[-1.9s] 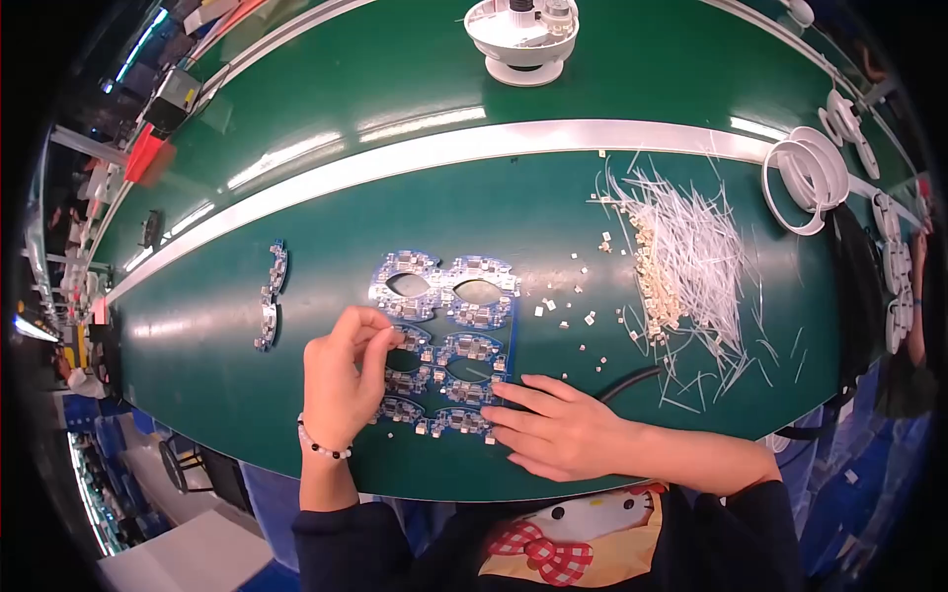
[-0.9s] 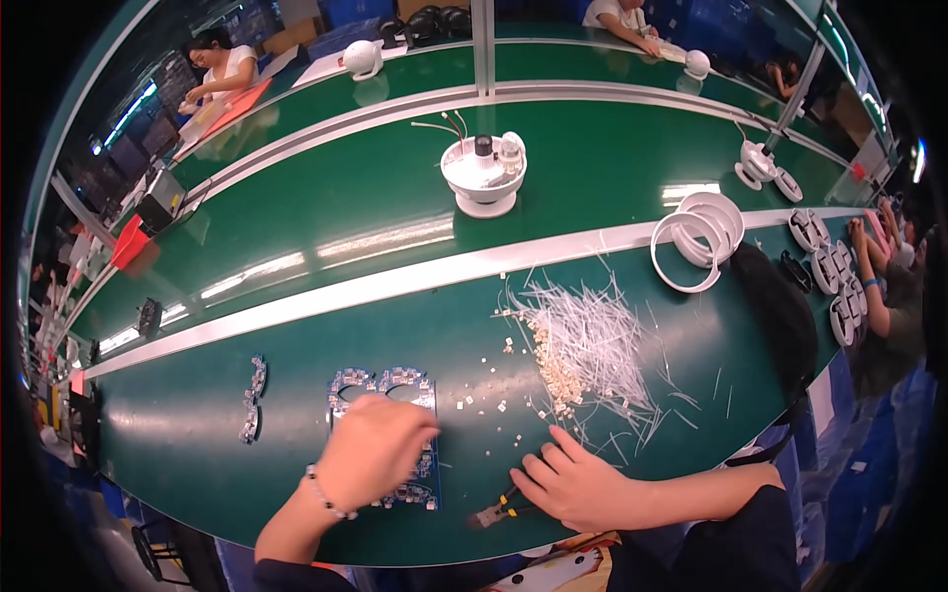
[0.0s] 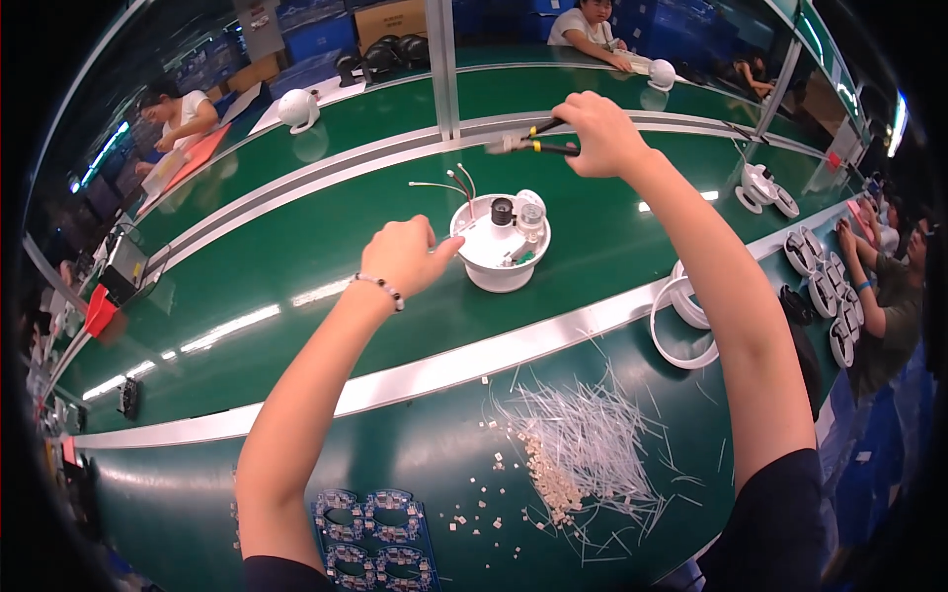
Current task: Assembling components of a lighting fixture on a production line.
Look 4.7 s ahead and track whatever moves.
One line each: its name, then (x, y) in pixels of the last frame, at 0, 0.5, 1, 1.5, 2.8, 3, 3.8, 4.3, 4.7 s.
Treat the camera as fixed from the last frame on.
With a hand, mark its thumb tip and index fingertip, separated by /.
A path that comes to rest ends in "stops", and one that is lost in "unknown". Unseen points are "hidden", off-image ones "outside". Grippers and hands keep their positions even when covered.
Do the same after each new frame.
black and yellow cutting pliers: (535, 141) (534, 181) (561, 159) (532, 552) hidden hidden hidden hidden hidden
left hand: (457, 242)/(426, 249) (474, 217)/(462, 229) (491, 188)/(476, 204) (369, 479)/(369, 456) (323, 568)/(320, 561) (323, 566)/(320, 557) (342, 556)/(343, 553) outside outside
right hand: (577, 145)/(561, 119) (574, 174)/(549, 155) (600, 163)/(595, 148) (566, 553)/(546, 524) outside/(416, 591) outside/(416, 591) outside outside outside/(435, 585)

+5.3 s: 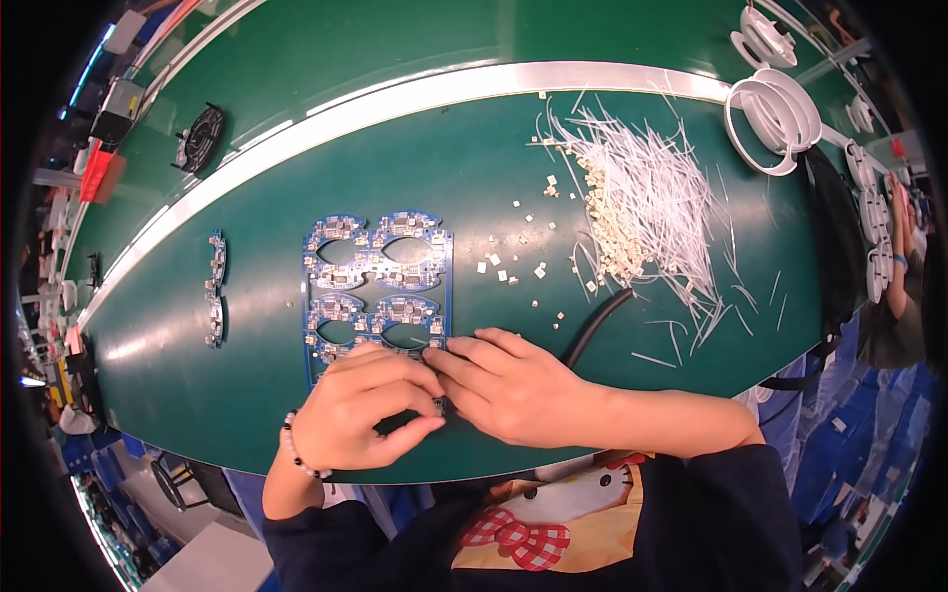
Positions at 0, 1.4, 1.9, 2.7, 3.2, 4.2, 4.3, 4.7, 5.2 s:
left hand: (428, 425)/(428, 408) (456, 400)/(451, 387) (464, 398)/(463, 390) (481, 434)/(472, 426) (557, 418)/(590, 398) (382, 415)/(373, 406) (377, 416)/(371, 408) (385, 423)/(374, 419) (400, 419)/(398, 404)
right hand: (472, 401)/(455, 375) (487, 380)/(465, 351) (495, 382)/(471, 353) (494, 370)/(465, 341) (548, 305)/(509, 306) (482, 396)/(447, 367) (481, 395)/(446, 365) (480, 394)/(445, 364) (483, 411)/(446, 371)

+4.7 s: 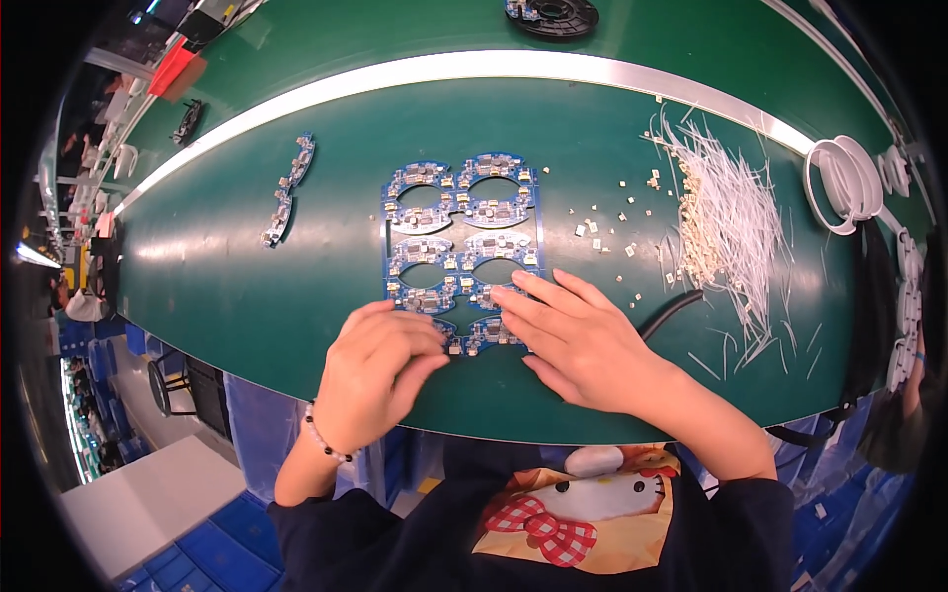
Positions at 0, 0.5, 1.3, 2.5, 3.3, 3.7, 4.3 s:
black disc with circuit board: (552, 15) (552, 15) (552, 15) (612, 18) (474, 28) (490, 39) (588, 44)
white plastic ring housing: (832, 188) (832, 188) (832, 188) (832, 188) (843, 274) (816, 313) (842, 276)
left hand: (438, 361)/(431, 353) (450, 363)/(457, 346) (564, 314)/(578, 298) outside (439, 12)/outside (457, 23)/(473, 3) (579, 93)/(559, 28)
right hand: (537, 358)/(514, 318) (534, 375)/(513, 325) (618, 397)/(615, 327) (881, 167)/(883, 168) (822, 331)/(824, 331) (789, 350)/(848, 309) (807, 303)/(871, 258)

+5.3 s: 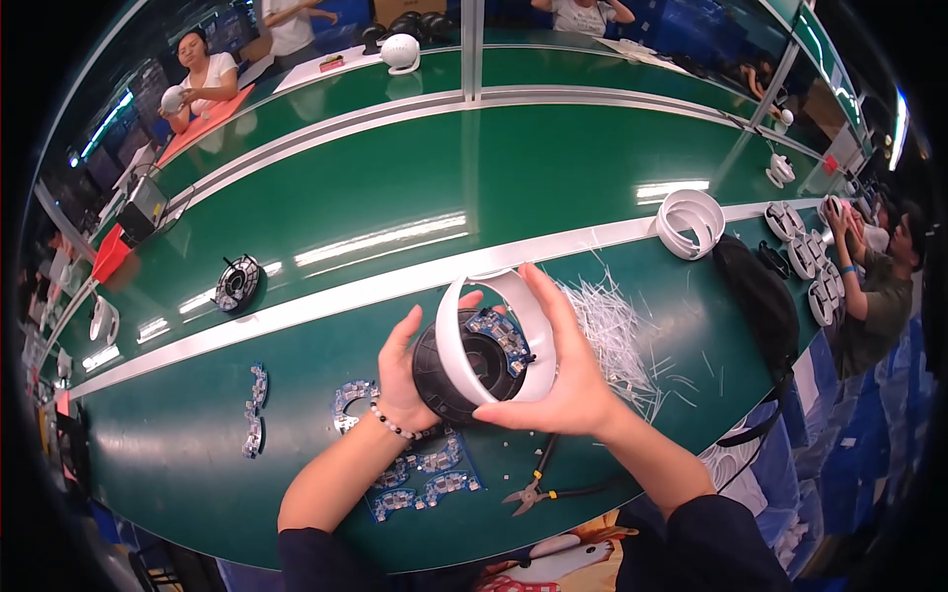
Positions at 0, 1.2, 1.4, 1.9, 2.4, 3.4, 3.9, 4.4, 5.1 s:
black disc with circuit board: (470, 364) (464, 369) (464, 371) (461, 372) (498, 337) (510, 174) stops
black disc with circuit board: (239, 284) (239, 284) (239, 284) (239, 284) (239, 284) (239, 284) (407, 249) (411, 234) (521, 290)
white plastic ring housing: (496, 337) (475, 365) (473, 370) (467, 370) (489, 335) (510, 176) stops
white plastic ring housing: (690, 223) (690, 223) (690, 223) (690, 223) (690, 223) (749, 223) (692, 351) (682, 362) (586, 308)
left hand: (415, 301)/(482, 295) (423, 315)/(478, 313) (411, 310)/(485, 308) (416, 328)/(481, 313) (405, 309)/(447, 306) (356, 200)/(332, 175) (357, 230)/(352, 224) (358, 232)/(366, 226) (468, 295)/(468, 267)
right hand: (483, 410)/(534, 269) (480, 438)/(495, 297) (478, 440)/(493, 298) (483, 442)/(484, 299) (545, 378)/(571, 279) (768, 193)/(766, 186) (673, 381)/(673, 373) (661, 398)/(704, 330) (575, 365)/(641, 265)

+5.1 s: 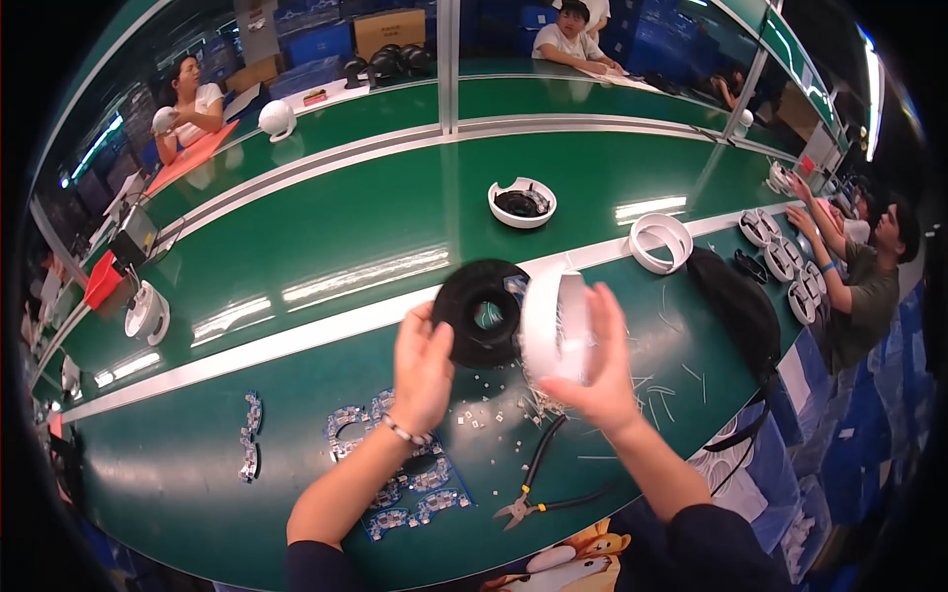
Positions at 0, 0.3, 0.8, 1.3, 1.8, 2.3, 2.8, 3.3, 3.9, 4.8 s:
black disc with circuit board: (484, 314) (484, 349) (482, 356) (471, 364) (453, 339) (462, 342) (493, 366) (384, 242) (547, 194) (547, 194)
white plastic ring housing: (557, 329) (504, 345) (485, 359) (477, 364) (453, 343) (462, 344) (491, 365) (383, 245) (548, 195) (548, 195)
left hand: (447, 322)/(447, 297) (420, 325)/(493, 312) (424, 327)/(476, 312) (386, 317)/(481, 313) (406, 329)/(448, 303) (412, 309)/(465, 309) (441, 325)/(481, 327) (350, 239)/(374, 237) (326, 261)/(324, 261) (326, 280)/(331, 268)
right hand: (548, 380)/(608, 285) (491, 412)/(554, 283) (477, 428)/(533, 294) (484, 433)/(497, 293) (438, 406)/(504, 296) (506, 382)/(487, 357) (555, 391)/(552, 362) (606, 477)/(608, 446) (616, 521)/(603, 444) (597, 509)/(567, 464)

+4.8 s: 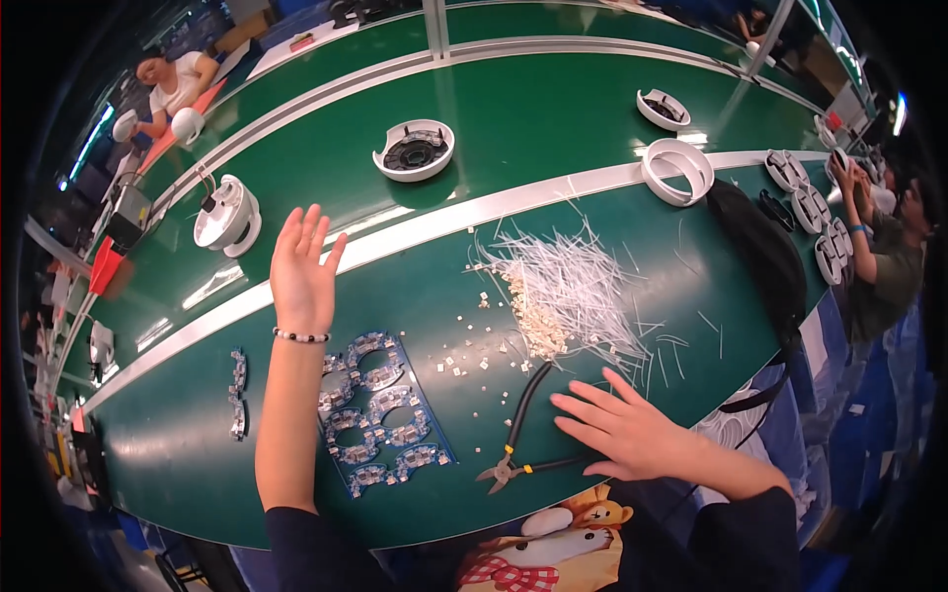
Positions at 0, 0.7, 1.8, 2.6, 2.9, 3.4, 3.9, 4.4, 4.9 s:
black and yellow cutting pliers: (520, 460) (529, 436) (279, 146) (419, 68) (585, 406) (499, 550) (516, 535) (530, 521) (543, 507)
thin white wire piece: hidden hidden (256, 179) (370, 199) hidden hidden hidden hidden hidden
left hand: (289, 223)/(299, 210) (228, 260)/(239, 241) (245, 182)/(242, 183) (347, 191)/(352, 186) (382, 364)/(386, 346) (378, 506)/(368, 494) (372, 490)/(371, 488) (419, 417)/(416, 387) (355, 445)/(302, 423)
right hand: (594, 472)/(562, 421) (585, 417)/(547, 395) (307, 127)/(295, 114) (459, 95)/(443, 55) (623, 399)/(627, 360) (542, 519)/(526, 503) (461, 520)/(445, 495) (523, 525)/(519, 503) (557, 486)/(558, 466)

